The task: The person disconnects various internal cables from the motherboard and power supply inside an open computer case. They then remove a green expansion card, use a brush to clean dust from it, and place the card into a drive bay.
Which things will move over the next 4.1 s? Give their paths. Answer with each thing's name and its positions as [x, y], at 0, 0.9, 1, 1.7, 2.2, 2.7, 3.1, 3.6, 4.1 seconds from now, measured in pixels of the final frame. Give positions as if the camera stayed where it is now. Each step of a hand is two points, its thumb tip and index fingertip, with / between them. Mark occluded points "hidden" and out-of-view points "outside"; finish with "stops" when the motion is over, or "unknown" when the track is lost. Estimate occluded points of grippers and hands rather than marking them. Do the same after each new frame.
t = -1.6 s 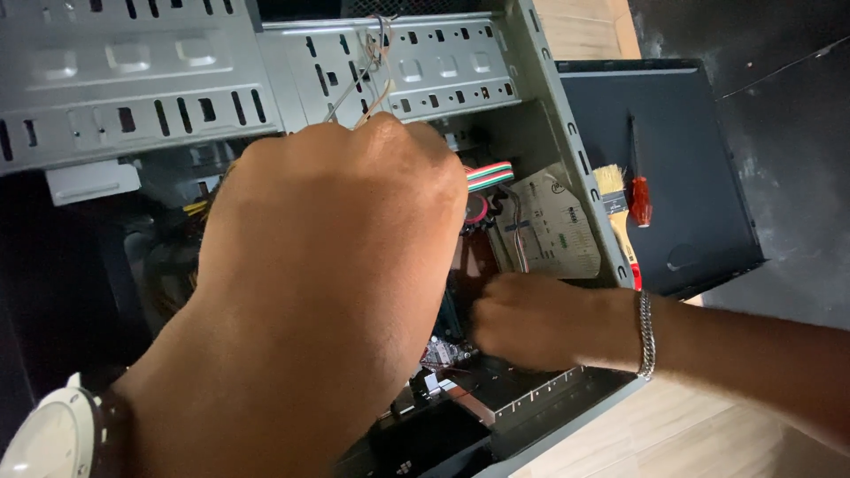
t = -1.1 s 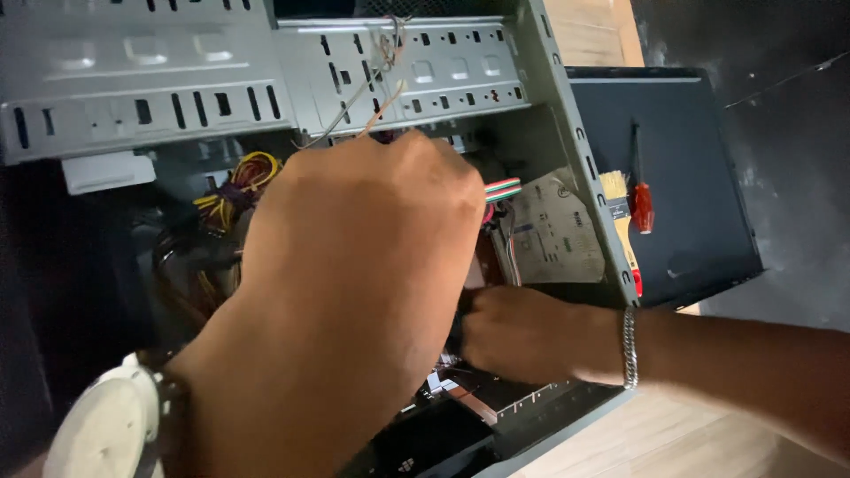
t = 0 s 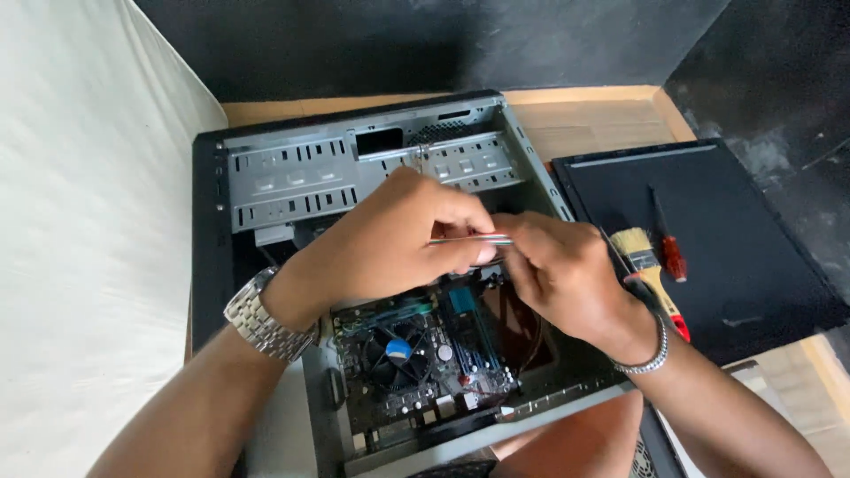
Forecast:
multicolored ribbon cable: [481, 240] [503, 226] [507, 221] [523, 289] [516, 259] [523, 239] [517, 229] [558, 302] [491, 337]
left hand: [493, 251]/[486, 262] [520, 246]/[521, 219] [519, 241]/[523, 206] [537, 298]/[561, 281] [498, 249]/[517, 268] [484, 207]/[509, 228] [516, 224]/[518, 214] [442, 302]/[426, 311] [415, 276]/[421, 301]
right hand: [508, 235]/[500, 231] [513, 235]/[517, 231] [511, 234]/[510, 223] [496, 256]/[492, 232] [496, 260]/[496, 250] [502, 247]/[507, 210] [510, 232]/[517, 220] [617, 187]/[611, 193] [516, 353]/[533, 360]

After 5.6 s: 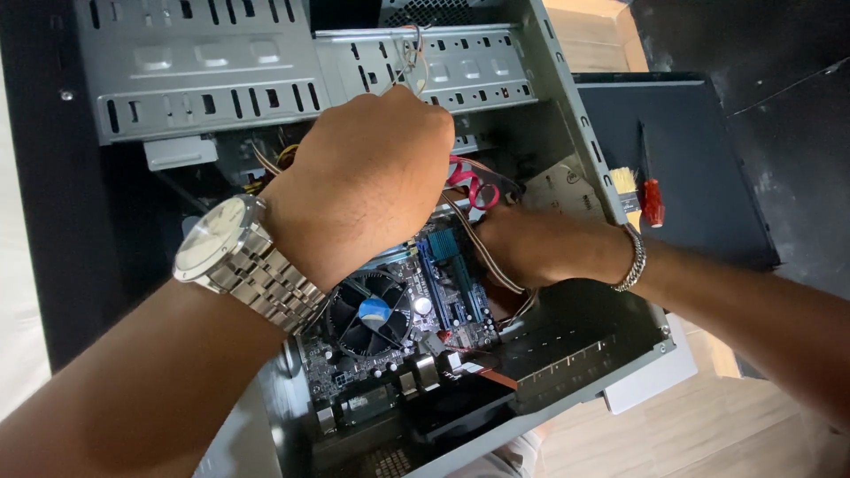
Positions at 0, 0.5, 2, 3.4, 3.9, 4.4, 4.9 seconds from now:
multicolored ribbon cable: [485, 255] [484, 255] [532, 257] stops
thin twisted gray and orange wires: [413, 64] [413, 64] [413, 64] [413, 64] [413, 64] [411, 101] [408, 114]
bundle of colored power supply cables: [276, 162] [276, 162] [276, 162] [276, 162] [420, 212] [612, 345] [612, 345]
left hand: [395, 167]/[409, 165] [401, 170]/[417, 171] [385, 155]/[388, 146] [317, 135]/[317, 167] [313, 182]/[307, 204] [326, 152]/[307, 176] [387, 138]/[386, 136]
right hand: [496, 271]/[503, 282] [481, 281]/[494, 281] [540, 168]/[520, 145] [440, 160]/[448, 177] [448, 142]/[458, 154] [439, 126]/[437, 130] [441, 135]/[451, 141]

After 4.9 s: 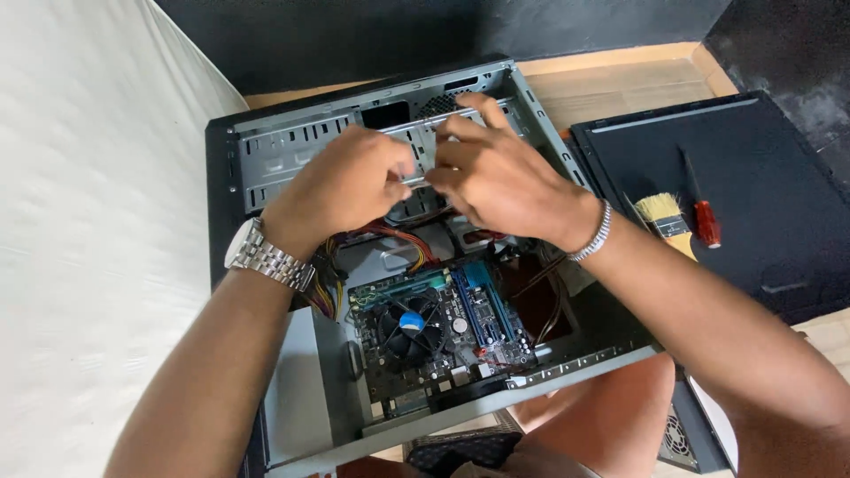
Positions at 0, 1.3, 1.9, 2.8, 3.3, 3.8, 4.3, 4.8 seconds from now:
thin twisted gray and orange wires: [417, 177] [453, 172] [459, 189] [447, 184] hidden hidden hidden hidden
curly red SATA cable: [471, 213] [471, 213] [471, 213] [471, 213] [443, 189] [464, 210] [451, 204] [465, 193]
left hand: [399, 193]/[401, 193] [411, 191]/[425, 194] [449, 195]/[435, 215] [420, 216]/[410, 230] [411, 180]/[412, 178] [404, 171]/[404, 158] [407, 163]/[362, 177] [403, 182]/[396, 173]
right hand: [435, 186]/[442, 189] [505, 150]/[508, 162] [489, 173]/[499, 193] [479, 186]/[494, 199] [465, 208]/[476, 219] [458, 195]/[474, 182] [462, 208]/[451, 216] [490, 184]/[500, 198]

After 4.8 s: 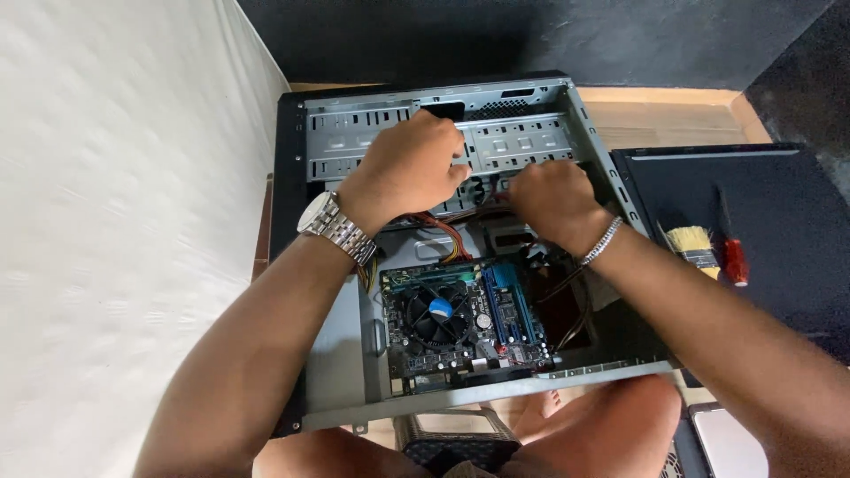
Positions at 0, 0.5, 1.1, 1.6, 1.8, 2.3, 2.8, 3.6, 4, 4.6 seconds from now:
curly red SATA cable: [505, 197] [491, 185] [517, 218] stops
bundle of colored power supply cables: [430, 223] [430, 223] [368, 259] [377, 251] [381, 245] [365, 253] [426, 207] stops
left hand: [461, 171]/[454, 163] [434, 179]/[428, 181] [434, 146]/[419, 163] [450, 162]/[430, 169] [449, 164]/[425, 173] [466, 193]/[449, 182] [455, 219]/[455, 211] [359, 291]/[354, 309] [372, 288]/[365, 306] [383, 277]/[375, 296]
right hand: [533, 189]/[541, 204] [489, 227]/[493, 233] [411, 258]/[369, 236] [400, 250]/[390, 246] [393, 247]/[384, 247] [401, 249]/[397, 259] [494, 278]/[503, 290] [505, 285]/[511, 290] [502, 273]/[505, 278] [483, 267]/[475, 265]

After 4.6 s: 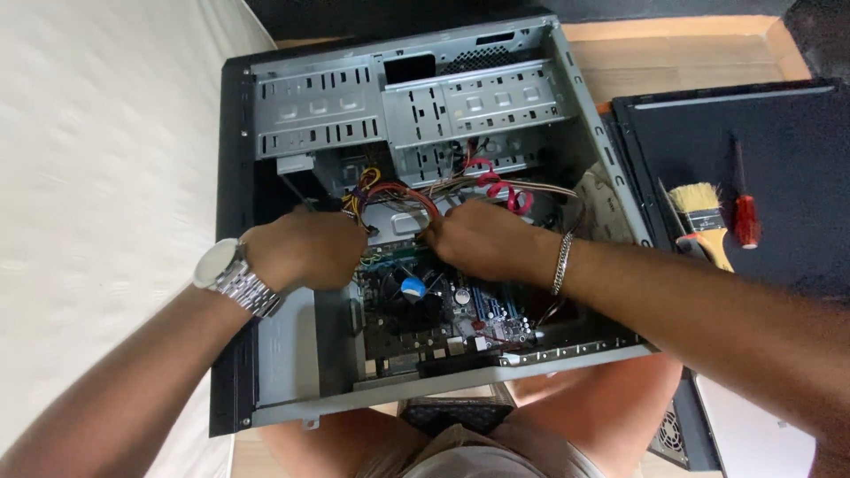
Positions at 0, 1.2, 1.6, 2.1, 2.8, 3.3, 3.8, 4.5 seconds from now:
green RAM stick: [396, 255] [486, 168] [491, 173] [496, 178] [456, 148] [493, 198] [508, 220] [527, 242]
wooden paintbrush with red tip: [705, 228] [705, 228] [705, 228] [705, 228] [708, 233] [710, 237] [824, 217] [657, 388]
left hand: [348, 258]/[340, 277] [488, 218]/[529, 105] [501, 189]/[549, 135] [488, 184]/[541, 120] [493, 233]/[458, 40] [501, 258]/[506, 71] [495, 295]/[524, 97] [478, 342]/[549, 128]
right hand: [457, 241]/[449, 239] [511, 136]/[503, 157] [528, 155]/[507, 158] [510, 143]/[503, 141] [699, 140]/[690, 145] [728, 272]/[724, 266] [840, 255]/outside [608, 363]/[594, 308]

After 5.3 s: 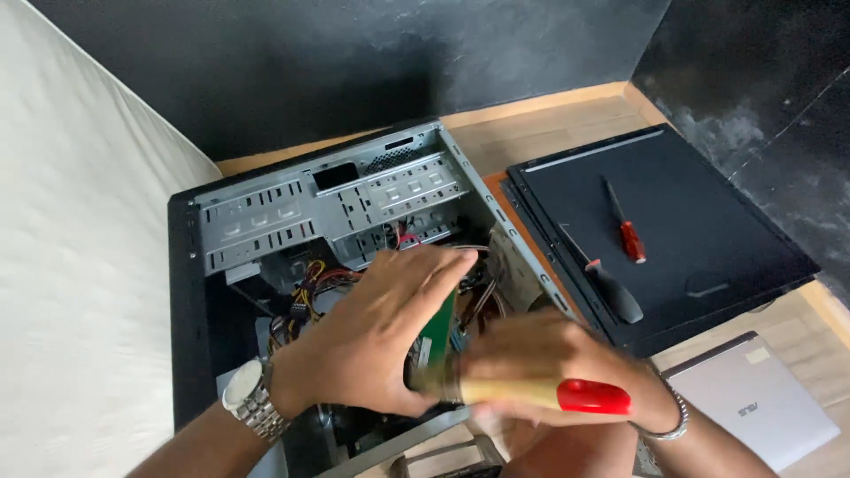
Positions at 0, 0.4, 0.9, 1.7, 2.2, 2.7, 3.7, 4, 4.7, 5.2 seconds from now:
green RAM stick: [433, 335] [431, 338] [432, 310] [432, 332] [427, 337] [424, 283] [443, 298] [431, 298] [438, 328] [442, 335]
wooden paintbrush with red tip: [518, 392] [542, 325] [543, 377] [539, 368] [548, 340] [574, 318] [506, 279] [523, 284] [581, 324] [567, 357]
left hand: [451, 401]/[470, 260] [445, 392]/[466, 259] [429, 397]/[434, 220] [409, 386]/[444, 233] [401, 386]/[446, 232] [409, 309]/[421, 219] [459, 407]/[440, 221] [455, 389]/[431, 215] [460, 408]/[450, 240] [465, 413]/[459, 251]
right hand: [478, 352]/[473, 334] [481, 349]/[465, 336] [482, 377]/[484, 338] [540, 329]/[489, 331] [504, 320]/[505, 291] [522, 288]/[524, 264] [452, 279]/[464, 302] [496, 267]/[467, 279] [476, 363]/[486, 337] [511, 326]/[517, 291]

